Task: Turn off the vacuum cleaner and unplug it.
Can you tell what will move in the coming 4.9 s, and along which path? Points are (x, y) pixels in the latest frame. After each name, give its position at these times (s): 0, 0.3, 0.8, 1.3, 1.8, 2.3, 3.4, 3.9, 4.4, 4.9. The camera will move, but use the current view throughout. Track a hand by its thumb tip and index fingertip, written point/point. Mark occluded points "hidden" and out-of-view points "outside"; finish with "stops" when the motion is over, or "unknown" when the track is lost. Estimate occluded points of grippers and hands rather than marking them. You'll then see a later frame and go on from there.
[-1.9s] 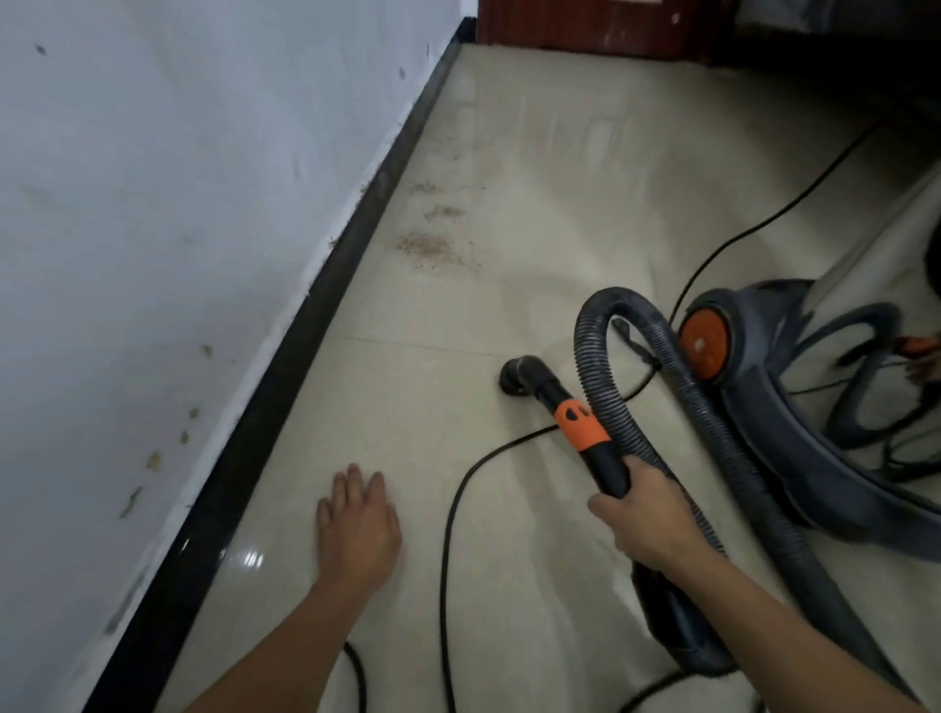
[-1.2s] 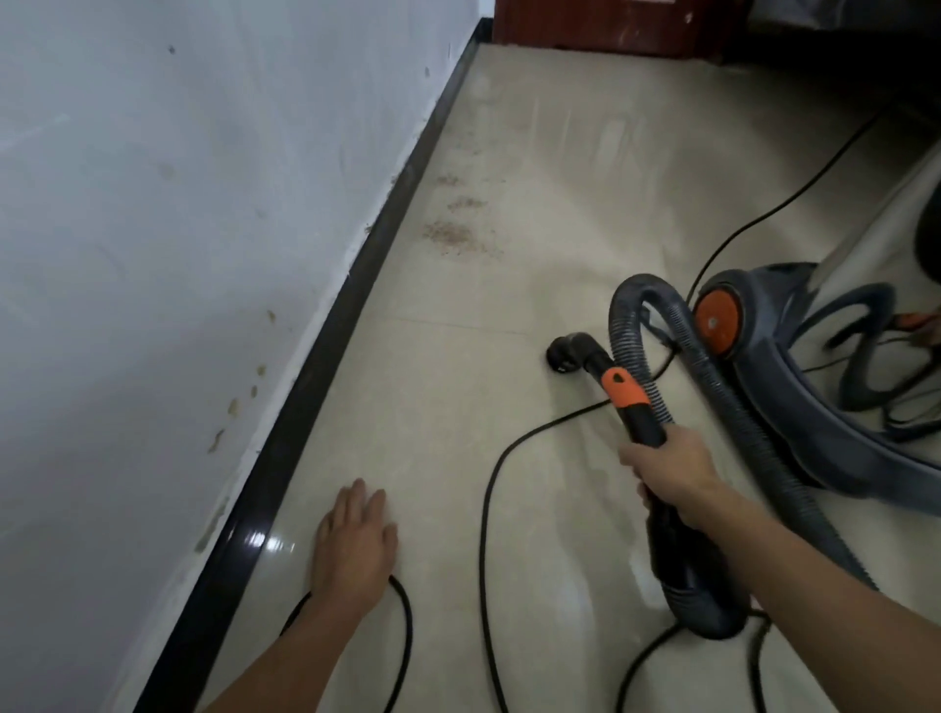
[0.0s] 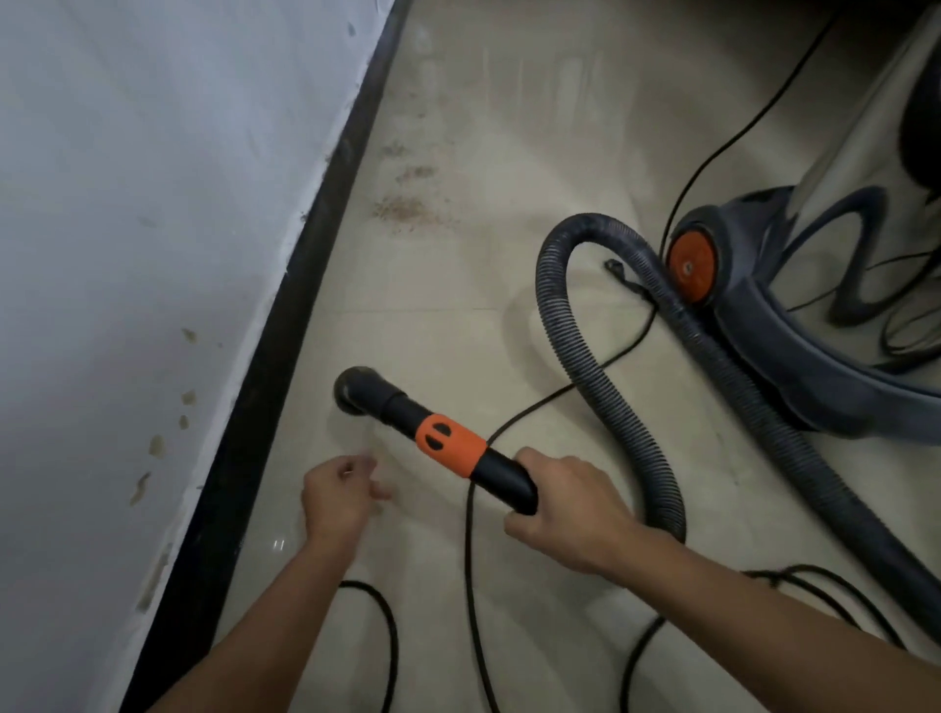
black vacuum hose with orange-collared wand: (456, 447) (426, 436) (613, 291) hidden hidden outside outside outside outside outside
grey and steel canister vacuum cleaner: (838, 272) (838, 272) (838, 272) (838, 272) outside outside outside outside stops
left hand: (365, 459)/(376, 468) (364, 376)/(413, 398) (581, 116)/(572, 173) unknown
right hand: (509, 517)/(519, 489) (496, 512)/(499, 474) outside unknown

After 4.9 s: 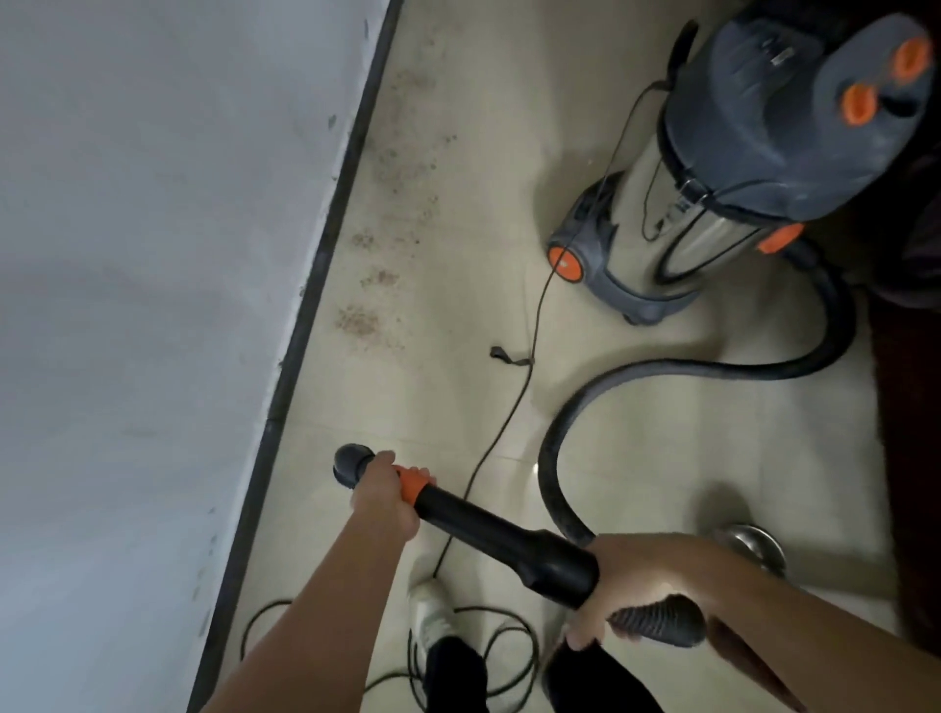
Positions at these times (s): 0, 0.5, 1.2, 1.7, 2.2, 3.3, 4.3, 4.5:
black vacuum hose with orange-collared wand: (421, 491) (471, 442) (489, 404) (477, 408) (467, 407) (373, 358) (377, 402) (344, 400)
left hand: (402, 452)/(404, 467) (451, 402)/(450, 420) (361, 414)/(358, 427) (361, 435)/(353, 421) (351, 437)/(344, 418) (337, 433)/(333, 418) (376, 379)/(382, 380) (350, 382)/(350, 389)
right hand: (573, 656)/(596, 630) (595, 547)/(580, 476) (478, 447)/(484, 461) (477, 449)/(485, 455) (476, 451)/(484, 448) (394, 392)/(401, 386) (388, 431)/(400, 438) (432, 431)/(429, 420)

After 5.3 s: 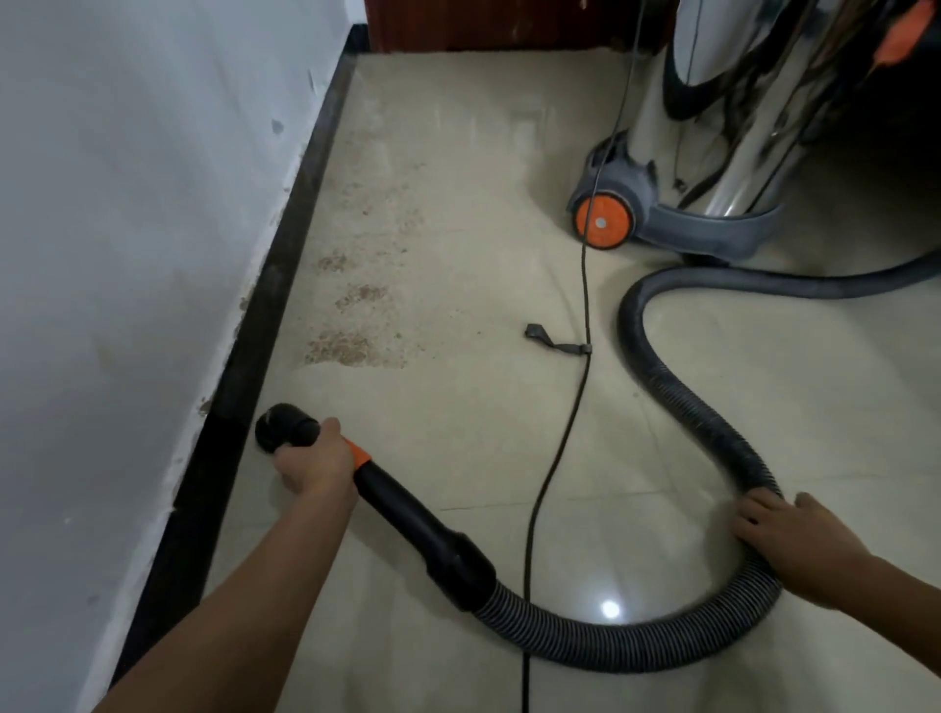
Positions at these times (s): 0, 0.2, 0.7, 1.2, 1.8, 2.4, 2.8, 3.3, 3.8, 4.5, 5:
black vacuum hose with orange-collared wand: (359, 462) (415, 462) (465, 462) (603, 385) (520, 398) (527, 316) (454, 440) (535, 385) (633, 270) (515, 317) (476, 369)
black power cord: (587, 360) (587, 360) (587, 360) (587, 360) (587, 360) (587, 360) (587, 360) (587, 360) (588, 437) (571, 355) (571, 355)
left hand: (331, 422)/(297, 434) (389, 418)/(360, 422) (424, 420)/(397, 426) (350, 495)/(333, 484) (363, 493)/(333, 474) (361, 491)/(334, 474) (362, 495)/(334, 475) (457, 461)/(442, 457) (535, 525)/(529, 515) (407, 473)/(397, 458) (355, 466)/(327, 445)
right hand: (759, 557)/(725, 528) (751, 561)/(729, 550) (491, 577)/(506, 546) (605, 480)/(617, 476) (544, 485)/(553, 474) (531, 400)/(541, 396) (503, 505)/(511, 484) (563, 467)/(573, 453) (620, 337)/(629, 335) (534, 380)/(543, 367) (507, 441)/(516, 427)

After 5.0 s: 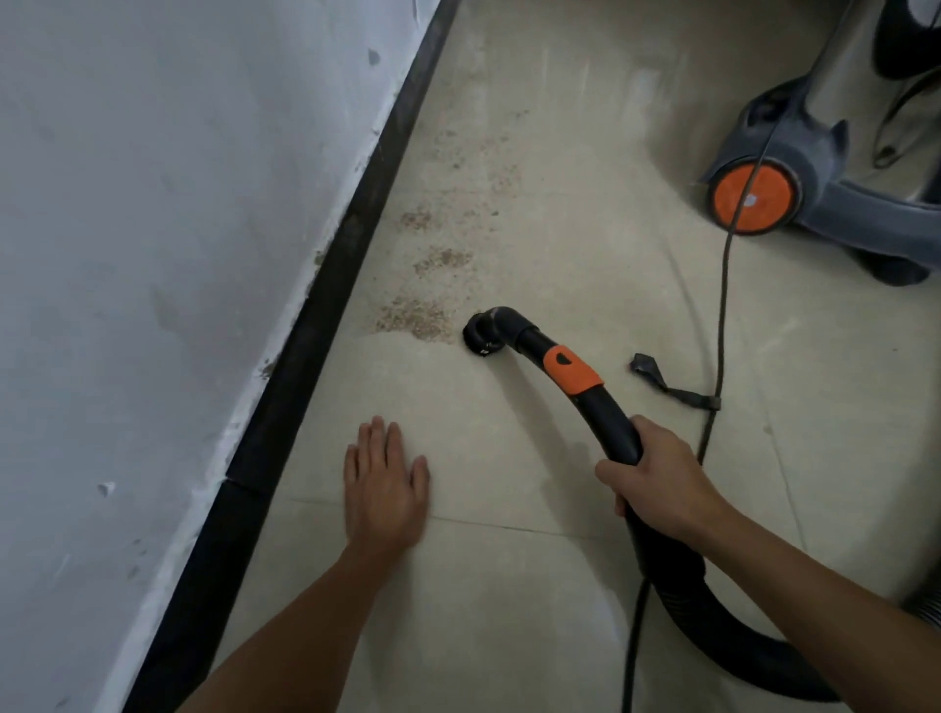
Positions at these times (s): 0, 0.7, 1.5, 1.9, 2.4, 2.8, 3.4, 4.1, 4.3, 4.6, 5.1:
black vacuum hose with orange-collared wand: (573, 373) (430, 317) (540, 372) (561, 326) (443, 284) (429, 321) (625, 304) (449, 252) (424, 246) (508, 312) (637, 285)
left hand: (417, 459)/(389, 427) (383, 458)/(364, 433) (379, 458)/(364, 434) (379, 458)/(363, 435) (379, 456)/(364, 431) (380, 458)/(364, 430) (381, 458)/(366, 441) (382, 464)/(369, 447) (382, 462)/(369, 444) (380, 463)/(367, 446) (414, 362)/(393, 342)
right hand: (601, 469)/(615, 455) (464, 393)/(472, 380) (584, 465)/(594, 447) (581, 416)/(590, 405) (465, 359)/(473, 347) (471, 395)/(478, 378) (635, 397)/(642, 387) (465, 323)/(476, 314) (444, 315)/(455, 304) (539, 398)/(547, 382) (643, 374)/(650, 366)

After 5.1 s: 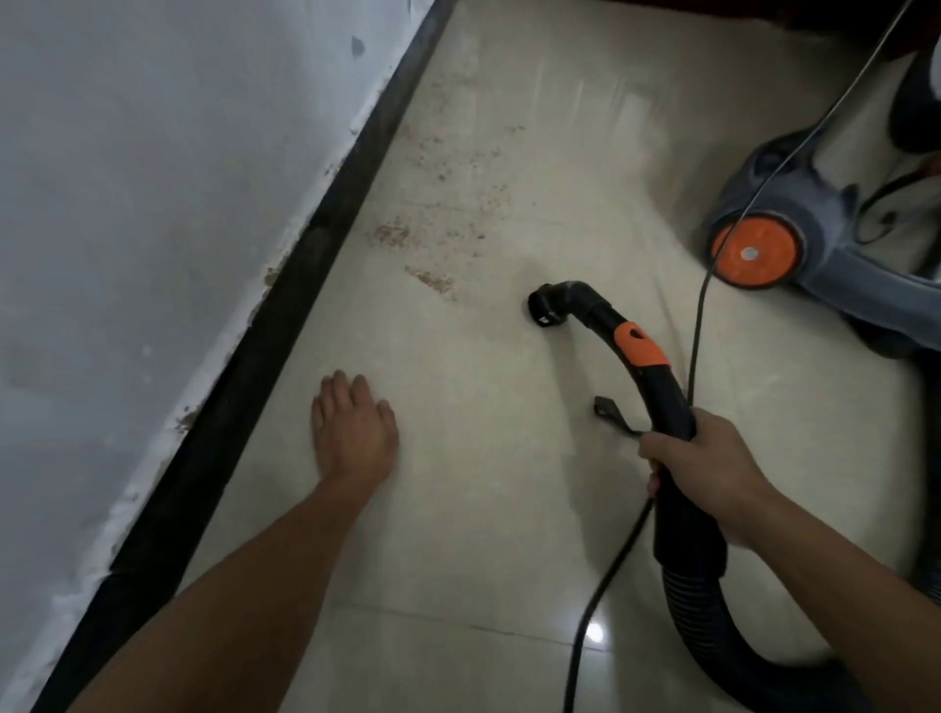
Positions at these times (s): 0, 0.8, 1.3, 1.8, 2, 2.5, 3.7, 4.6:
black vacuum hose with orange-collared wand: (641, 348) (467, 277) (661, 318) (519, 258) (473, 242) (432, 217) (652, 359) (625, 253)
left hand: (377, 406)/(353, 379) (378, 364)/(351, 346) (379, 364)/(351, 348) (378, 363)/(351, 349) (378, 363)/(353, 349) (380, 366)/(353, 352) (380, 368)/(352, 348) (402, 311)/(373, 300)
right hand: (641, 452)/(649, 443) (483, 361)/(491, 343) (654, 417)/(662, 407) (520, 338)/(530, 326) (484, 319)/(493, 309) (452, 288)/(460, 277) (671, 457)/(686, 443) (621, 330)/(631, 324)

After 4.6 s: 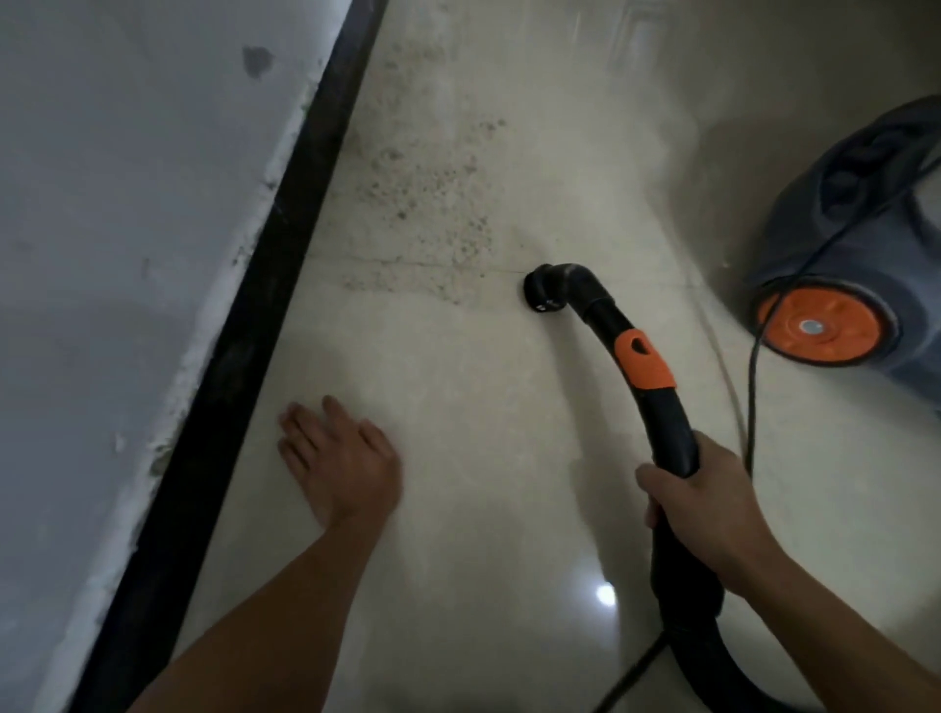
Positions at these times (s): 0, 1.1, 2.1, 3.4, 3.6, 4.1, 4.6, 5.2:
black vacuum hose with orange-collared wand: (645, 363) (542, 342) (404, 243) (425, 210) (386, 205) (609, 257) (498, 198) (399, 186)
right hand: (642, 478)/(655, 471) (581, 450)/(583, 429) (434, 331)/(446, 319) (441, 299)/(450, 290) (406, 292)/(415, 282) (604, 357)/(614, 361) (502, 286)/(513, 277) (419, 264)/(434, 256)

